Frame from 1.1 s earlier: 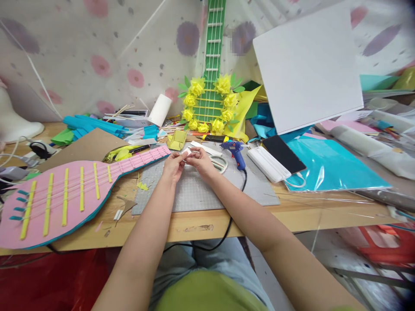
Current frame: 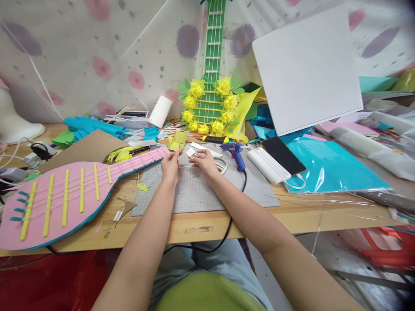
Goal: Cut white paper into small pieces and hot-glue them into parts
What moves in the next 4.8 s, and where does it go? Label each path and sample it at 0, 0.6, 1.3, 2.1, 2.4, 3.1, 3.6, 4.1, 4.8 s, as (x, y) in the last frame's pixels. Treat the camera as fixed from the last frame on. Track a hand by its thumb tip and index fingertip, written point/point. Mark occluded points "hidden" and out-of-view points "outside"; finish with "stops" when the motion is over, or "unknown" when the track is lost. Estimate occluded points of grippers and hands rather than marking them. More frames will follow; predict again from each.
left hand: (181, 149)/(181, 151) (189, 151)/(187, 154) (183, 149)/(183, 152) (191, 153)/(189, 154) (191, 153)/(189, 154) (190, 153)/(185, 156) (192, 153)/(191, 154) (186, 153)/(188, 153) (184, 153)/(186, 154)
right hand: (190, 157)/(200, 152) (193, 158)/(199, 149) (190, 167)/(194, 167) (191, 156)/(194, 156) (191, 157)/(193, 157) (187, 159)/(191, 158) (190, 157)/(194, 156) (197, 157)/(199, 155) (228, 156)/(236, 157)

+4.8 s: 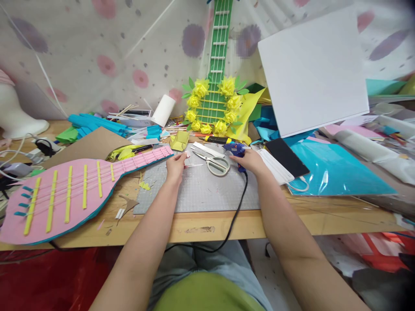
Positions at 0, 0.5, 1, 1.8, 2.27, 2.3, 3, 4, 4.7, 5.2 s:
blue hot glue gun: (237, 150) (222, 146) (213, 155) (213, 156) (214, 155) (214, 155) (217, 152) (228, 146) (236, 146) (236, 152)
right hand: (230, 156)/(238, 158) (218, 150)/(217, 156) (208, 161)/(208, 160) (208, 161)/(208, 159) (208, 160)/(208, 159) (208, 160)/(208, 159) (210, 157)/(211, 157) (222, 151)/(224, 152) (229, 149)/(234, 152) (200, 156)/(204, 154)

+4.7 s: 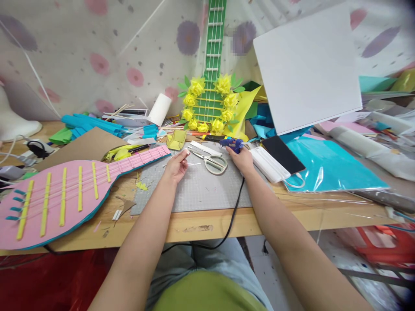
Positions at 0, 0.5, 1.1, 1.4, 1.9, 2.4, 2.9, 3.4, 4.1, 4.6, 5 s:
small rolled white paper piece: (187, 152) (186, 151) (190, 151) (190, 151) (192, 154) stops
left hand: (187, 151)/(187, 152) (185, 150)/(185, 150) (186, 150)/(189, 150) (190, 152)/(189, 150) (193, 152)/(190, 151) (194, 152)/(192, 151) (194, 153)/(192, 152) (196, 154)/(192, 152) (196, 153)/(192, 152) (192, 150)/(189, 152) (177, 146)/(177, 155)
right hand: (226, 148)/(232, 151) (197, 155)/(201, 154) (195, 156)/(194, 160) (196, 157)/(194, 159) (196, 158)/(195, 162) (196, 158)/(195, 163) (194, 156)/(192, 155) stops

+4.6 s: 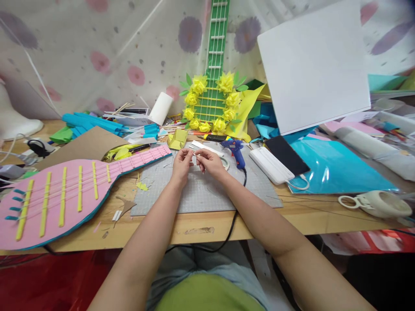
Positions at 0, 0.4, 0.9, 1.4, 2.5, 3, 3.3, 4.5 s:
left hand: (193, 149)/(190, 151) (178, 146)/(178, 155) (195, 153)/(184, 154) (197, 153)/(185, 152) (189, 146)/(192, 152) (190, 148)/(185, 156) (194, 151)/(182, 154) (192, 151)/(180, 147)
right hand: (196, 156)/(195, 155) (196, 156)/(194, 156) (194, 156)/(193, 159) (196, 154)/(197, 159) (194, 155)/(196, 160) stops

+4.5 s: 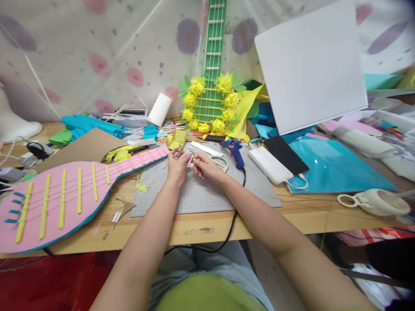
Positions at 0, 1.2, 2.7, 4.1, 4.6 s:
left hand: (191, 152)/(179, 148) (186, 149)/(176, 151) (167, 145)/(161, 147) (158, 146)/(158, 150) (160, 152)/(158, 150)
right hand: (192, 158)/(194, 163) (192, 162)/(193, 164) (198, 163)/(201, 156) (205, 152)/(205, 156) (207, 157)/(206, 159)

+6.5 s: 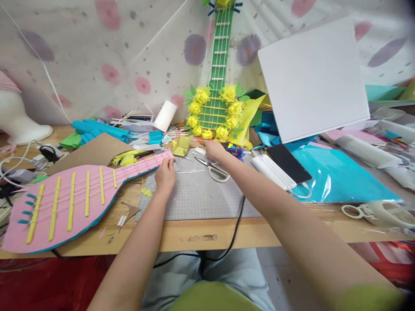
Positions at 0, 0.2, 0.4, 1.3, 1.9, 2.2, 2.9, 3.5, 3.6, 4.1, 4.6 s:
white paper strip: (196, 143) (196, 143) (196, 143) (200, 142) (188, 164) (190, 175) (193, 172) (191, 172) (191, 171) (195, 169) (196, 169)
left hand: (171, 161)/(175, 160) (169, 161)/(170, 167) (167, 160)/(170, 170) (174, 157)/(176, 160) (189, 164)/(187, 165) (192, 166)/(189, 168) (196, 170)/(190, 164) (195, 169)/(186, 165) (195, 169)/(186, 165) (196, 172)/(189, 167) (197, 172)/(189, 168)
right hand: (207, 151)/(203, 145) (207, 151)/(204, 146) (207, 152)/(203, 146) (207, 143)/(204, 141) (196, 162)/(196, 152) (197, 166)/(190, 156) (199, 165)/(199, 158) (196, 166)/(198, 157) (196, 167)/(198, 157) (195, 164)/(202, 156) (195, 164)/(202, 157)

